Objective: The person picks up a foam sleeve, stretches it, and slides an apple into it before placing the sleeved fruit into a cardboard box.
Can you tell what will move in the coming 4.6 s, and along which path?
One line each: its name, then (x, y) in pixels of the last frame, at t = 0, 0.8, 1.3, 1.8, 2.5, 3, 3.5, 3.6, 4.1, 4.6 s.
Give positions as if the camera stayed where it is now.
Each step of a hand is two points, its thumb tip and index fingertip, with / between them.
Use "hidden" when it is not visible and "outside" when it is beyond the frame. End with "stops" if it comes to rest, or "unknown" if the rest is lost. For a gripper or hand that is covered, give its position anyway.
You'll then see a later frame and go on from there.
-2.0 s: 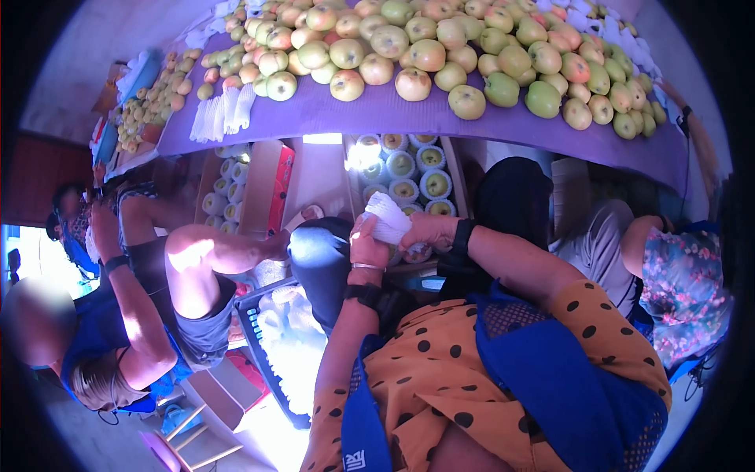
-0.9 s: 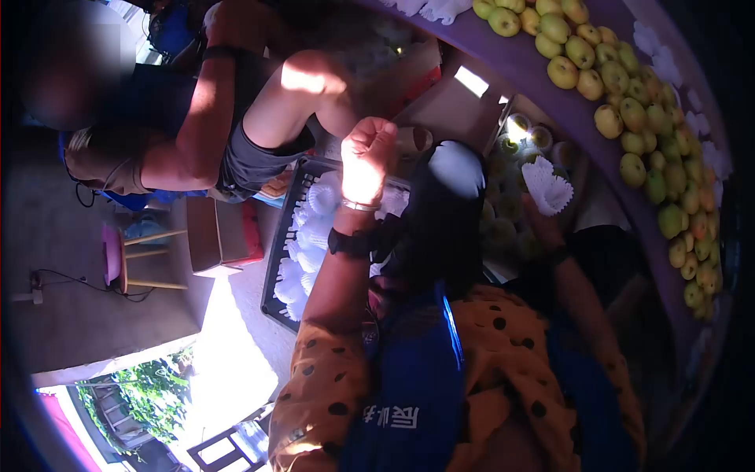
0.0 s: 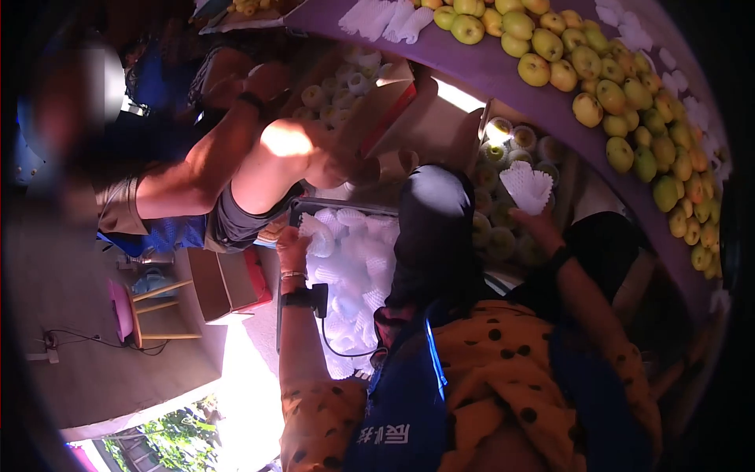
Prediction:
bunch of white foam sleeves: (527, 188) (543, 183) (541, 175) (565, 171) (564, 172) (550, 177) (541, 179) (530, 188) (506, 198) (514, 212)
white foam net sleeve: (316, 234) (506, 201) (516, 200) (534, 203) (519, 215) (524, 203) (503, 220) (501, 221) hidden hidden
left hand: (309, 237)/(302, 233) (499, 208)/(498, 196) (511, 209)/(505, 194) (529, 230)/(520, 226) (501, 211)/(500, 188) (503, 190)/(502, 184) (497, 199)/(500, 187) (497, 200)/(501, 188) (499, 210)/(499, 198) (499, 181)/(500, 190)
right hand: (514, 211)/(518, 196) (530, 217)/(527, 195) (529, 206)/(531, 190) (554, 189)/(559, 181) (546, 199)/(539, 191) (535, 210)/(529, 199) (529, 216)/(523, 200) (524, 221)/(518, 206) (503, 241)/(490, 212) (502, 238)/(494, 213)

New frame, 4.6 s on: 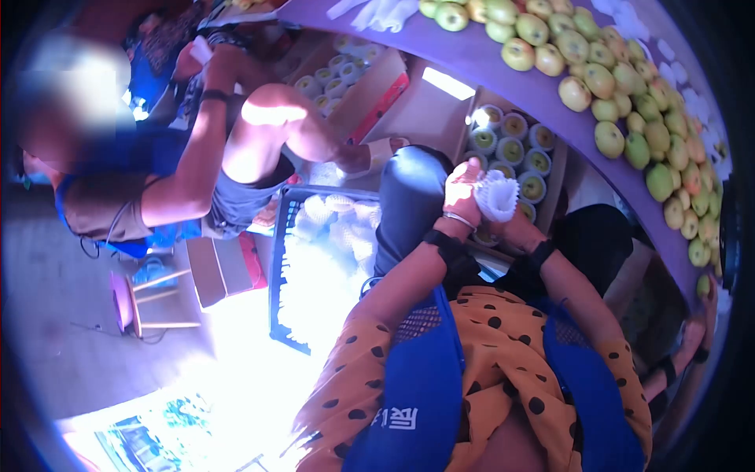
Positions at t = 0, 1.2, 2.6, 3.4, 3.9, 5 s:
bunch of white foam sleeves: (497, 197) (510, 177) (526, 174) (521, 169) (533, 167) (555, 165)
white foam net sleeve: hidden hidden (497, 198) (494, 199) (488, 196) (495, 178)
left hand: (480, 166)/(482, 175) (323, 255)/(318, 249) (499, 211)/(501, 193) (489, 199)/(491, 190) (471, 209)/(478, 198) (480, 203)/(485, 175)
right hand: (484, 222)/(476, 197) (499, 200)/(509, 174) (509, 207)/(508, 179) (507, 204)/(507, 174) (515, 199)/(516, 173) (517, 194)/(516, 182)

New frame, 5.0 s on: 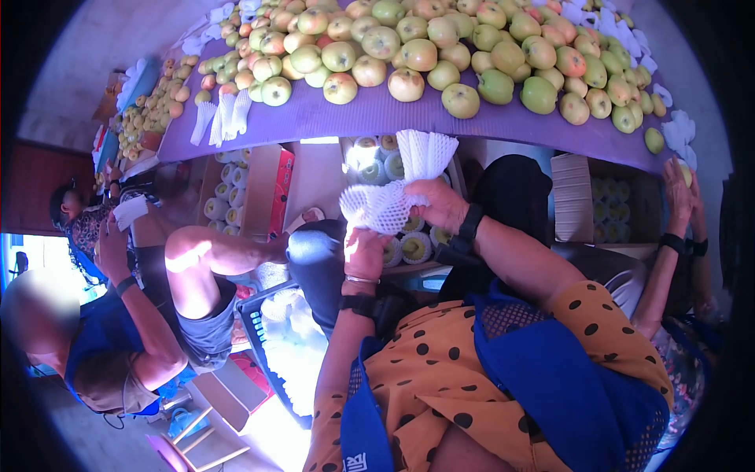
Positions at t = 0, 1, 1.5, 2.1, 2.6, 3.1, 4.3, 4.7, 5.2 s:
bunch of white foam sleeves: (425, 157) (381, 204) (375, 212) (403, 240) (397, 186) (388, 193) (395, 182) (393, 183) (407, 170)
white foam net sleeve: (377, 206) (366, 233) hidden hidden hidden hidden hidden hidden hidden
white foam net sleeve: hidden hidden hidden hidden hidden (262, 350) (383, 219) (380, 222) (380, 215)
left hand: (376, 236)/(368, 209) (371, 236)/(365, 220) (378, 240)/(365, 223) (345, 222)/(365, 227) (256, 331)/(246, 333) (265, 352)/(257, 353) (379, 232)/(374, 212) (371, 237)/(372, 219) (372, 220)/(374, 201)
right hand: (405, 206)/(399, 196) (389, 241)/(384, 236) (384, 255)/(368, 238) (387, 262)/(368, 243) (400, 216)/(394, 189) (394, 223)/(386, 198) (393, 216)/(384, 188) (394, 218)/(381, 186) (402, 204)/(394, 198)

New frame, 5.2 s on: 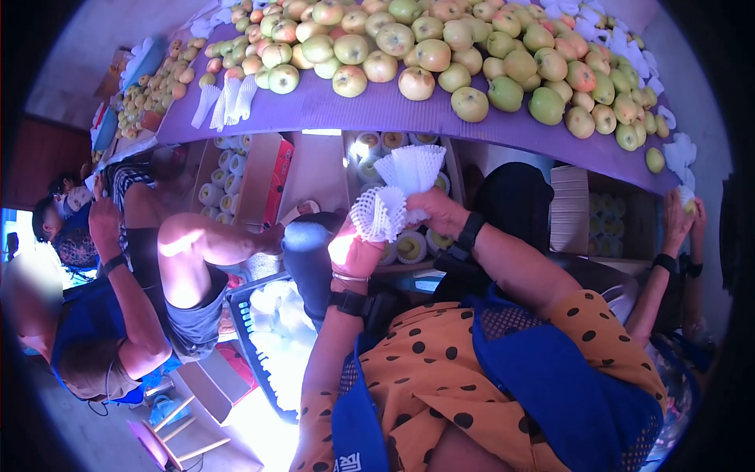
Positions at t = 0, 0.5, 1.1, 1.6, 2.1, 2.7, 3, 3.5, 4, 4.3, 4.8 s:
bunch of white foam sleeves: (412, 170) (421, 165) (416, 167) (406, 174) (375, 212) (370, 218) (374, 224) (380, 234) (389, 180) (389, 175) (366, 195)
white foam net sleeve: (381, 214) (375, 200) (376, 224) (368, 227) hidden hidden hidden hidden hidden hidden hidden
left hand: (374, 218)/(376, 199) (372, 230)/(355, 201) (368, 214)/(369, 208) (366, 215)/(357, 207) (359, 218)/(372, 211) (373, 228)/(366, 220) (377, 218)/(359, 210) (335, 204)/(343, 206) (371, 209)/(369, 191) (379, 217)/(363, 192) (398, 210)/(367, 196)
right hand: (404, 203)/(396, 197) (407, 195)/(401, 192) (410, 197)/(400, 188) (403, 209)/(393, 193) (381, 253)/(366, 221) (380, 248)/(366, 216) (383, 249)/(374, 227) (385, 246)/(381, 228) (390, 213)/(384, 201) (396, 211)/(378, 202) (373, 224)/(371, 201)

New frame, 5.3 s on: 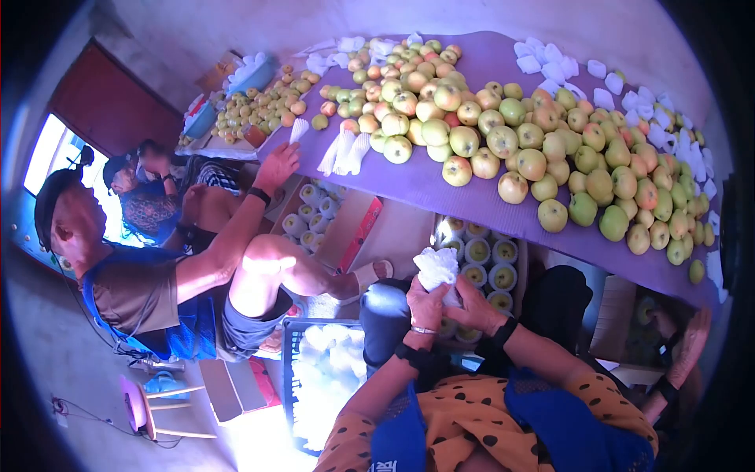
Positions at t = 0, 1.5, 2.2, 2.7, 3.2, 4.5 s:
bunch of white foam sleeves: (438, 269) (328, 137) hidden hidden (319, 140) (319, 140)
white foam net sleeve: hidden hidden hidden hidden (334, 366) (481, 292)
left hand: (446, 282)/(437, 267) (331, 134)/(319, 126) (299, 341)/(302, 340) (330, 402)/(324, 403) (327, 363)/(323, 354) (459, 296)/(468, 304)
right hand: (444, 313)/(446, 274) (457, 279)/(459, 276) (455, 286)/(452, 284) (461, 287)/(462, 285) (458, 286)/(454, 288) (490, 284)/(492, 277)

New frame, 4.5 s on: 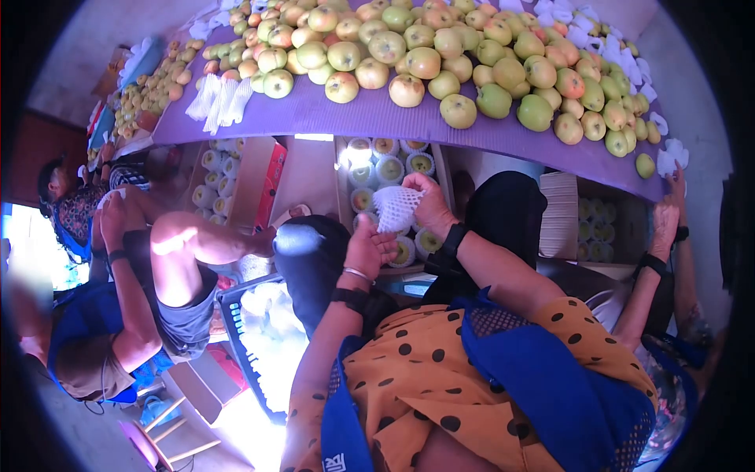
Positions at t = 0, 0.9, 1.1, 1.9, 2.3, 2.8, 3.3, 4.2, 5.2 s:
white foam net sleeve: (396, 208) (379, 221) (387, 200) (395, 192) (389, 199) (387, 196) (379, 203) (409, 176) (375, 201)
white foam net sleeve: hidden hidden hidden hidden (260, 325) (372, 234) (378, 235) (376, 218) (370, 237)
left hand: (371, 218)/(386, 224) (373, 219)/(373, 216) (361, 227)/(360, 218) (301, 327)/(294, 319) (252, 331)/(244, 320) (357, 231)/(355, 209) (371, 230)/(366, 209) (348, 225)/(355, 210) (373, 234)/(365, 220)
right hand: (405, 198)/(405, 189) (386, 240)/(379, 214) (390, 218)/(382, 209) (387, 208)/(393, 202) (383, 216)/(386, 212) (380, 224)/(374, 221) (382, 228)/(377, 221) (396, 203)/(389, 202) (377, 226)/(373, 212)

